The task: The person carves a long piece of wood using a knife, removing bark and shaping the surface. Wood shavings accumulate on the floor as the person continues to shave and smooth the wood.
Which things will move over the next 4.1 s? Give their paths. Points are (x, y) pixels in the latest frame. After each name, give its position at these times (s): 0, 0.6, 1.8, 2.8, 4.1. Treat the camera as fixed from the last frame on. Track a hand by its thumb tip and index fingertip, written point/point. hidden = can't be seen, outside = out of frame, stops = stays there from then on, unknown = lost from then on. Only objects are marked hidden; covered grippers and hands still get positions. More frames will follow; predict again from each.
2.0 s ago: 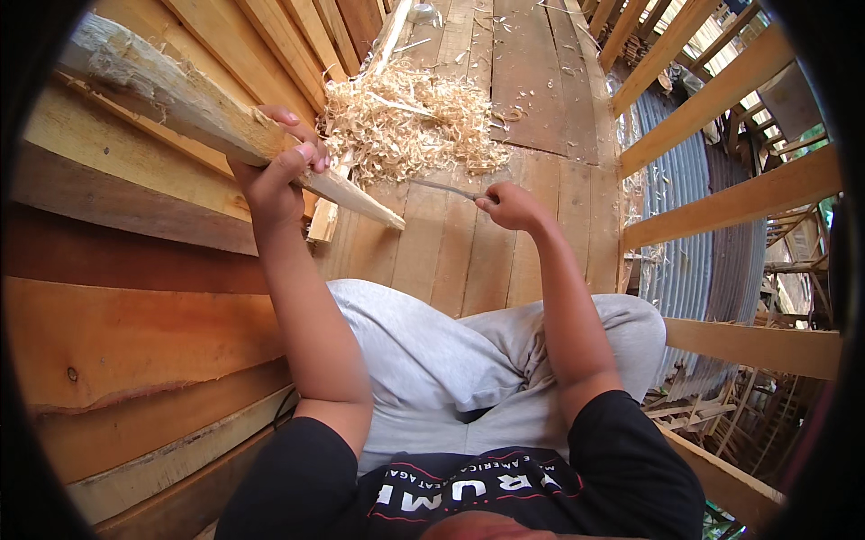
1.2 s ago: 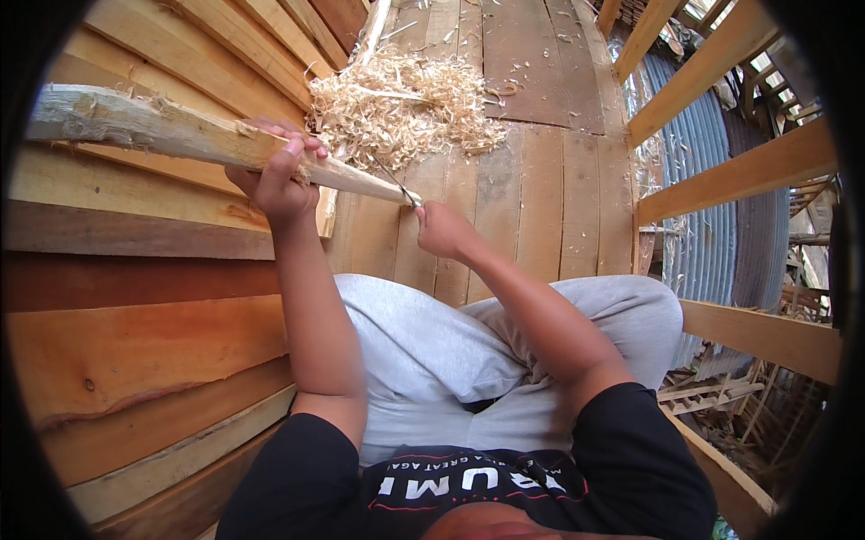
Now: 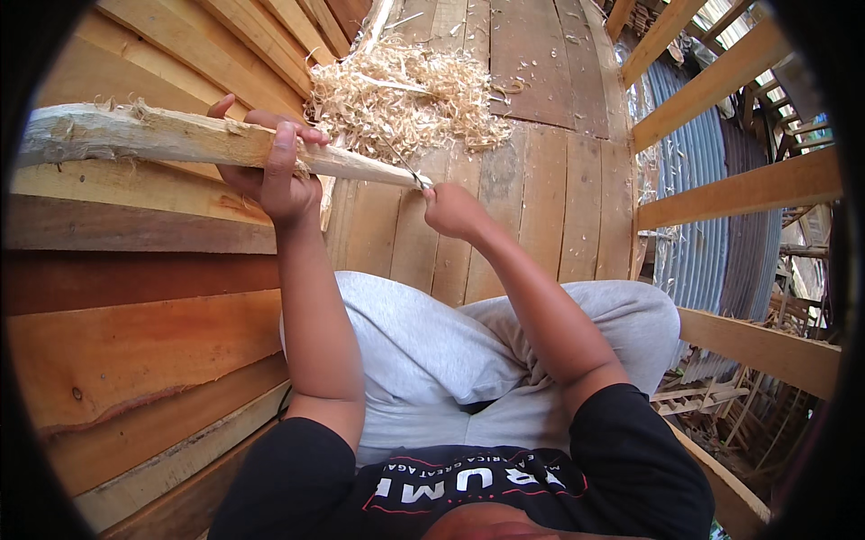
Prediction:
long carved wooden stick: (236, 143) (222, 163) (242, 163) (241, 161) (234, 165)
metal carving knife: (416, 178) (417, 162) (410, 163) (376, 159) (443, 162)
left hand: (287, 132)/(242, 97) (242, 131)/(229, 124) (296, 132)/(276, 135) (272, 121)/(270, 131) (248, 129)/(256, 143)
right hand: (426, 193)/(434, 206) (425, 182)/(430, 193) (434, 167)/(433, 196) (406, 163)/(412, 192) (447, 177)/(456, 207)

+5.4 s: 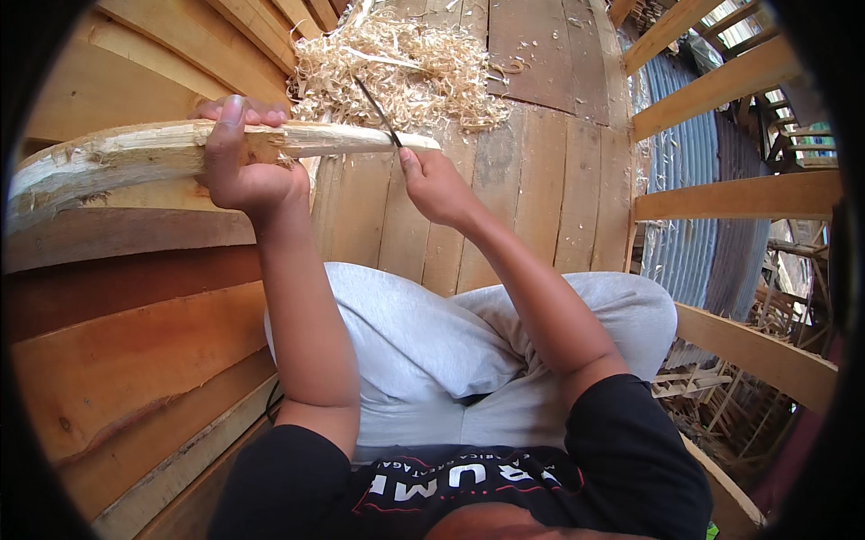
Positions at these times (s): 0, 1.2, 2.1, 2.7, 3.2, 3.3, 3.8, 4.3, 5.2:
metal carving knife: (388, 127) (430, 133) (395, 128) (434, 151) (434, 153) (433, 153) (435, 151) (434, 154) (439, 157)
left hand: (229, 114)/(225, 121) (242, 102)/(232, 106) (231, 106)/(229, 112) (264, 118)/(250, 106) (254, 140)/(235, 125) (262, 131)/(242, 115) (271, 128)/(250, 114) (266, 135)/(244, 122) (271, 134)/(248, 121)
right hand: (404, 154)/(413, 180) (438, 155)/(443, 188) (418, 152)/(425, 187) (447, 170)/(454, 197) (449, 186)/(460, 203) (441, 173)/(451, 190) (444, 176)/(453, 188) (441, 175)/(452, 190) (446, 179)/(462, 199)

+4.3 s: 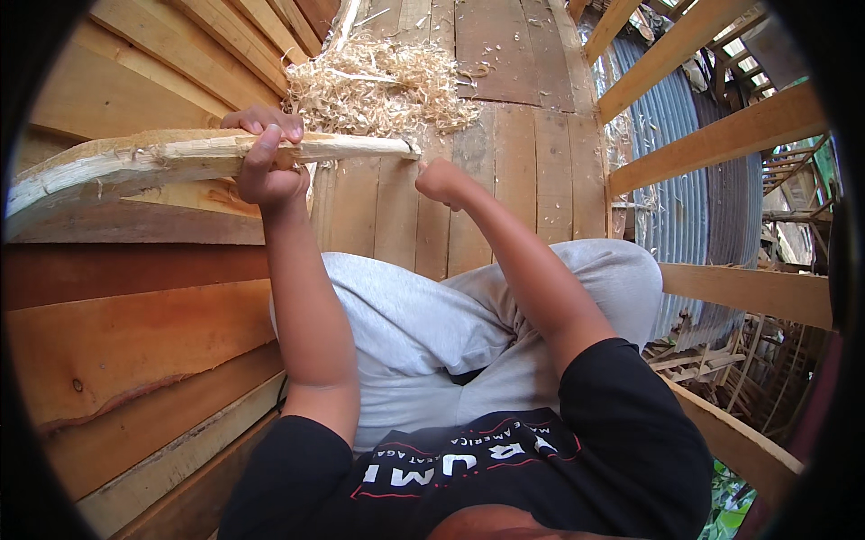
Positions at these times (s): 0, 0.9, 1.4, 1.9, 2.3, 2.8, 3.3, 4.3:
long carved wooden stick: (220, 153) (219, 154) (215, 156) (221, 151) (222, 149) (216, 146) (211, 153) (184, 166)
metal carving knife: (415, 155) (419, 158) (418, 155) (418, 152) (423, 151) (423, 156) (425, 163) (448, 143)
left hand: (271, 136)/(253, 128) (275, 135)/(256, 127) (278, 132)/(259, 127) (281, 131)/(262, 123) (285, 128)/(265, 122) (287, 125)/(265, 118) (273, 129)/(252, 125) (222, 138)/(206, 137)
right hand: (423, 173)/(435, 187) (428, 176)/(444, 194) (429, 172)/(438, 186) (429, 173)/(435, 181) (424, 157)/(439, 176) (434, 169)/(442, 181) (429, 171)/(442, 189) (462, 144)/(480, 153)

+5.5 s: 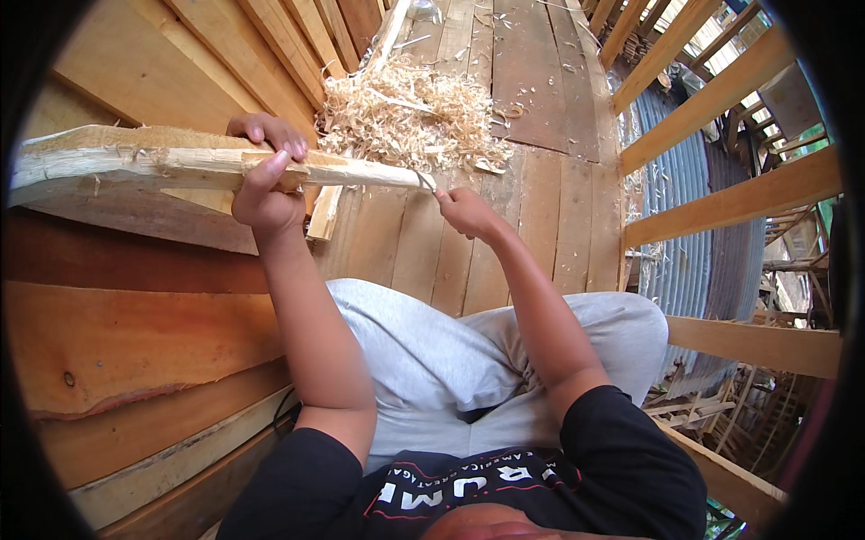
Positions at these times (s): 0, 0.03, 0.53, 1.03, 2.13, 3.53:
long carved wooden stick: (226, 161) (228, 147) (250, 143) (261, 135) (236, 131) (223, 132)
metal carving knife: (428, 185) (431, 182) (415, 179) (426, 170) (434, 185) (402, 171)
left hand: (272, 159)/(259, 122) (280, 151)/(267, 107) (277, 155)/(300, 96) (253, 161)/(302, 121) (248, 115)/(257, 107) (284, 113)/(277, 116)
right hand: (445, 189)/(451, 211) (442, 190)/(448, 213) (439, 172)/(436, 196) (448, 184)/(443, 205) (440, 189)/(443, 211) (418, 182)/(425, 207)

